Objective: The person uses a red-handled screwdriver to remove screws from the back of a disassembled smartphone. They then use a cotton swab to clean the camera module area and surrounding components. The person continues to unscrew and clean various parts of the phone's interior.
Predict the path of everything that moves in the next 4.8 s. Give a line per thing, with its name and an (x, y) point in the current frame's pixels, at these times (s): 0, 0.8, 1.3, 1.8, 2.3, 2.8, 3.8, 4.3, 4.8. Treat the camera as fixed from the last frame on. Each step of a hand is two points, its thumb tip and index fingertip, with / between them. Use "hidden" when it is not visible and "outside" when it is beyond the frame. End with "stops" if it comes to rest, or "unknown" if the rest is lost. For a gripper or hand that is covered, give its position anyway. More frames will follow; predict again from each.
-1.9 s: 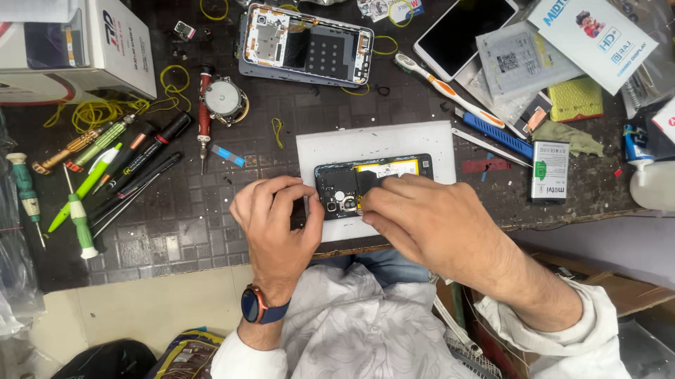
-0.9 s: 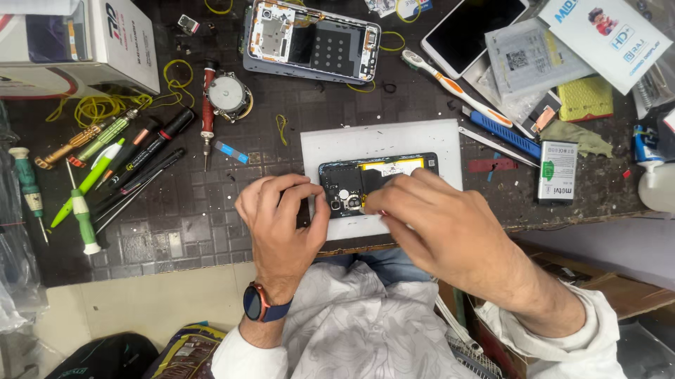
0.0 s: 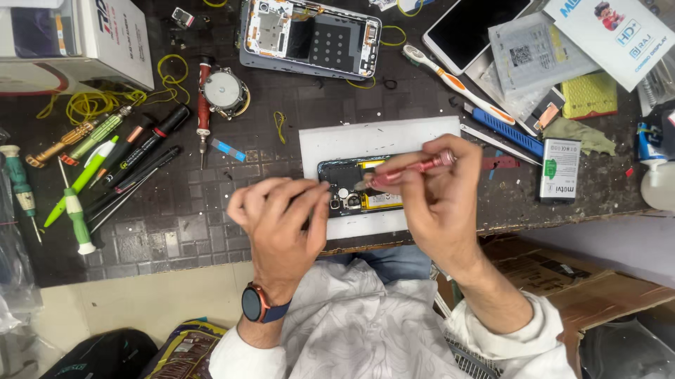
red-handled precision screwdriver: (409, 169) (356, 215) (369, 224) hidden hidden hidden hidden hidden hidden
left hand: (324, 197)/(323, 189) (281, 197)/(289, 183) (293, 200)/(308, 182) (295, 200)/(313, 179) (299, 203)/(313, 180) stops
right hand: (409, 169)/(427, 146) (351, 235)/(356, 209) (350, 231)/(355, 207) (351, 235)/(350, 196) (358, 231)/(365, 213) (362, 223)/(365, 209) (378, 236)/(355, 221) (374, 225)/(358, 208) (375, 232)/(358, 209)

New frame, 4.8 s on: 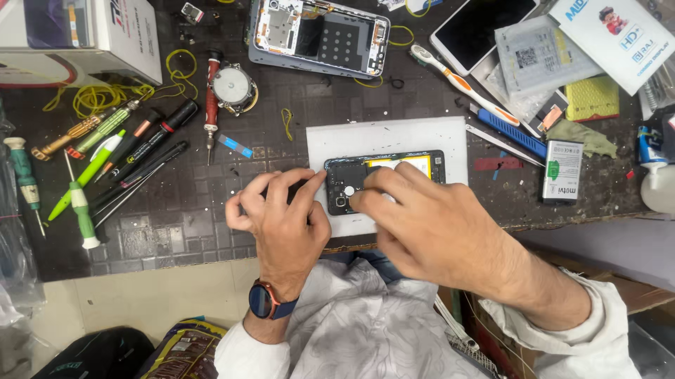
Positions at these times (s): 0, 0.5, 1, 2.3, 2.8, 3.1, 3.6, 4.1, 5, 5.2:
red-handled precision screwdriver: hidden hidden (401, 199) (357, 217) (354, 214) (352, 212) hidden hidden hidden hidden
left hand: (304, 201)/(320, 177) (306, 202)/(322, 176) (353, 213)/(349, 210) (288, 207)/(277, 194) (337, 228)/(325, 190) (345, 222)/(328, 189) (346, 221)/(329, 161) (346, 219)/(331, 170) stops
right hand: (384, 229)/(368, 205) (368, 225)/(370, 202) (411, 202)/(411, 189) (359, 239)/(332, 226) (353, 244)/(344, 223) (378, 224)/(347, 202) (371, 235)/(364, 220) (375, 229)/(356, 208) (382, 231)/(356, 219) (357, 237)/(356, 193)

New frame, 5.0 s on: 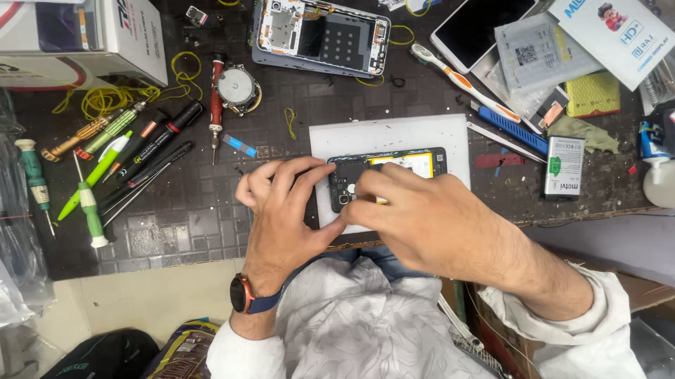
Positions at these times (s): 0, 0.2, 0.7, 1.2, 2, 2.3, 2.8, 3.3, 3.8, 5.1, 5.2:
red-handled precision screwdriver: hidden hidden hidden (375, 197) (381, 168) (373, 181) (345, 187) hidden hidden hidden hidden
left hand: (343, 223)/(332, 172) (348, 222)/(331, 172) (349, 220)/(333, 175) (343, 215)/(342, 209) (275, 182)/(280, 171) (277, 188)/(284, 190) (299, 189)/(303, 182) stops
right hand: (383, 229)/(356, 217) (358, 235)/(356, 192) (369, 216)/(368, 199) (373, 205)/(369, 191) (367, 182)/(388, 140) (360, 192)/(376, 159) (367, 211)/(335, 197) (359, 208)/(370, 195) (362, 204)/(367, 188) (360, 218)/(351, 183) (361, 199)/(361, 175)

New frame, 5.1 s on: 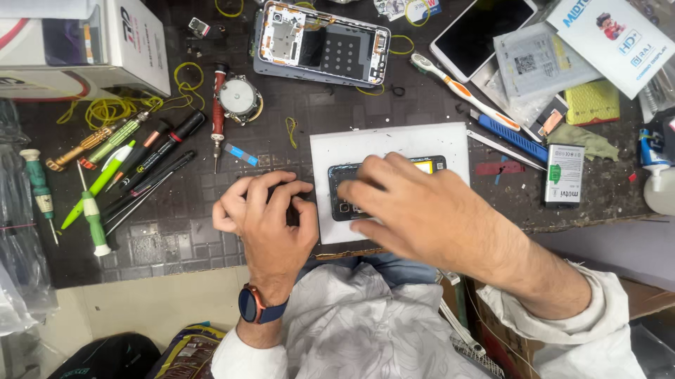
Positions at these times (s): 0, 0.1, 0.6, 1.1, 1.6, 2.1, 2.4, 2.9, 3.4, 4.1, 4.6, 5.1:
red-handled precision screwdriver: hidden hidden hidden hidden hidden (374, 191) (371, 185) (389, 165) (358, 192) (355, 199) hidden hidden
left hand: (298, 200)/(306, 191) (298, 200)/(306, 192) (297, 201)/(307, 193) (301, 202)/(309, 192) (302, 202)/(310, 192) (330, 219)/(327, 199) (334, 206)/(329, 198) (275, 188)/(279, 189) (280, 198)/(279, 205) (297, 198)/(297, 197) stops
right hand: (362, 227)/(353, 193) (363, 208)/(363, 185) (360, 217)/(365, 197) (367, 212)/(356, 201) (374, 207)/(357, 195) (373, 206)/(366, 189) (378, 182)/(380, 174) (372, 182)/(403, 139) (355, 199)/(358, 176) (354, 213)/(346, 192) (373, 201)/(336, 190) (378, 201)/(353, 195)

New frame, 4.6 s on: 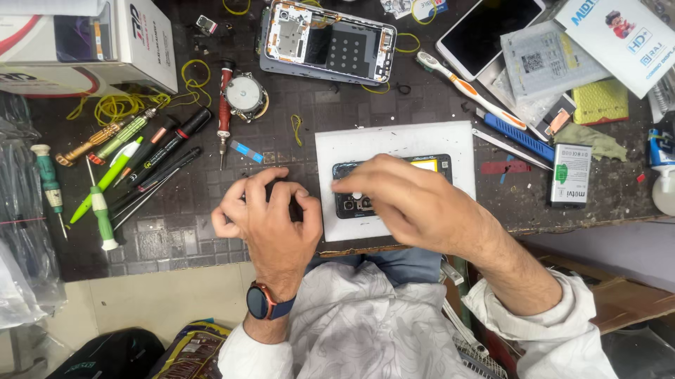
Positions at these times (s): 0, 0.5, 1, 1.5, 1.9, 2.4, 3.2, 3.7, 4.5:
right hand: (375, 196)/(338, 185) (380, 196)/(355, 190) (366, 198)/(360, 189) (368, 196)/(356, 182) (361, 193)/(355, 174) (362, 195)/(351, 177) (356, 189)/(358, 169) (355, 188)/(364, 173) (360, 197)/(367, 167)

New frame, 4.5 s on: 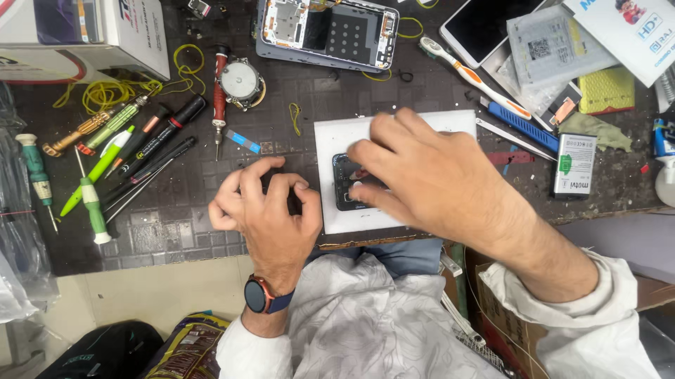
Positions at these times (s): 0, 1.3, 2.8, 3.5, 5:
red-handled precision screwdriver: (360, 175) (393, 148) (345, 159) (348, 155) hidden
left hand: (300, 185)/(300, 184) (334, 188)/(327, 183) (294, 192)/(290, 212) (297, 195)/(293, 210) (300, 197)/(296, 209)
right hand: (363, 190)/(372, 159) (403, 145)/(410, 124) (339, 167)/(334, 132) (350, 163)/(318, 131) (362, 162)/(348, 150)

